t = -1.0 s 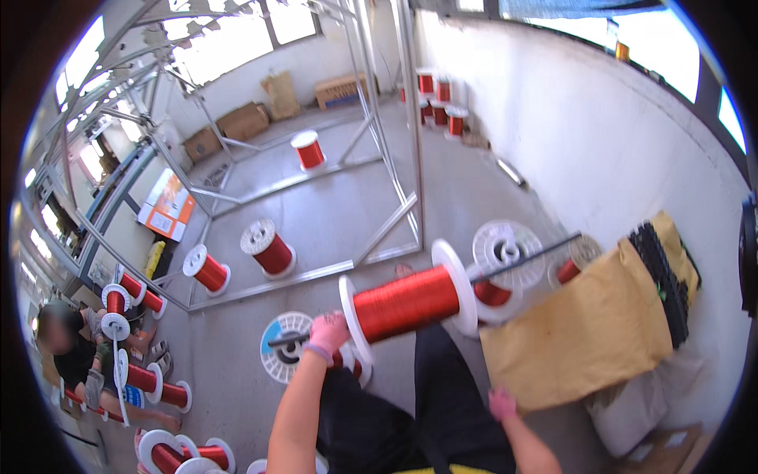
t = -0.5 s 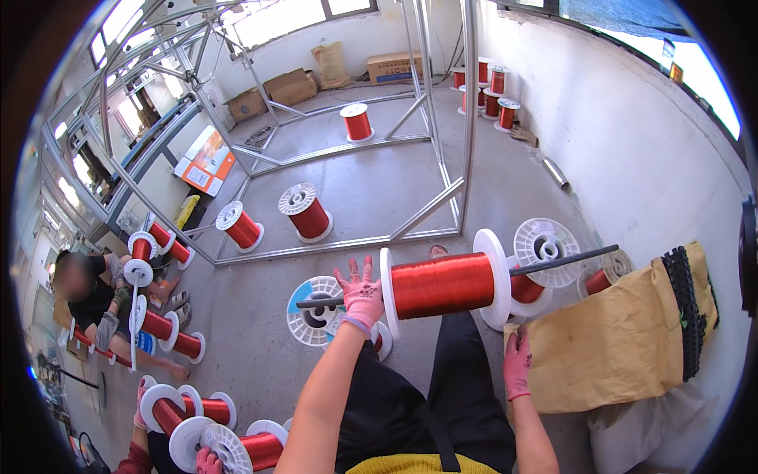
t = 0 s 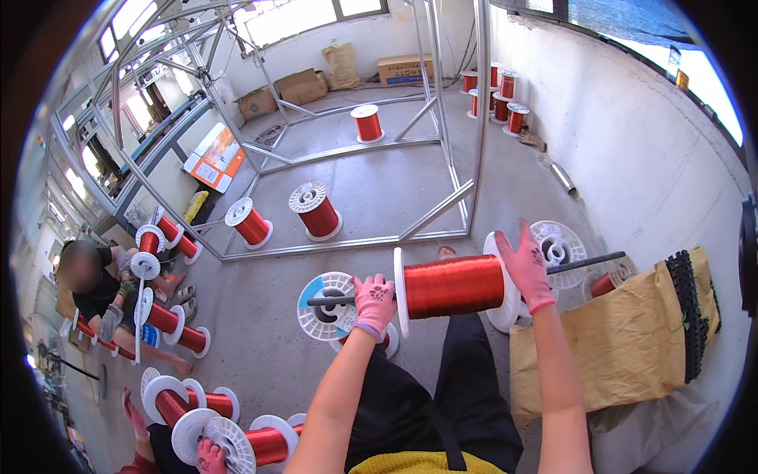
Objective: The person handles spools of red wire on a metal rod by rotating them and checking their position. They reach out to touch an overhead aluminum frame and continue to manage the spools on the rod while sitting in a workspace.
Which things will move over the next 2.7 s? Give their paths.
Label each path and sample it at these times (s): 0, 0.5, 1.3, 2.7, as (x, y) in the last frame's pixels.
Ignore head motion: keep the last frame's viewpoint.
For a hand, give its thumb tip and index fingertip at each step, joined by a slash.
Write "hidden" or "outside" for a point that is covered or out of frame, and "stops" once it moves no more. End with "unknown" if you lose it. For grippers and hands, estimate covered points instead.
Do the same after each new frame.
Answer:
red wire spool with white flanges: (454, 287) (472, 290) (455, 288) (457, 288)
right hand: (506, 241)/(527, 225) (510, 372)/(515, 366) (501, 245)/(516, 231) (511, 228)/(524, 215)

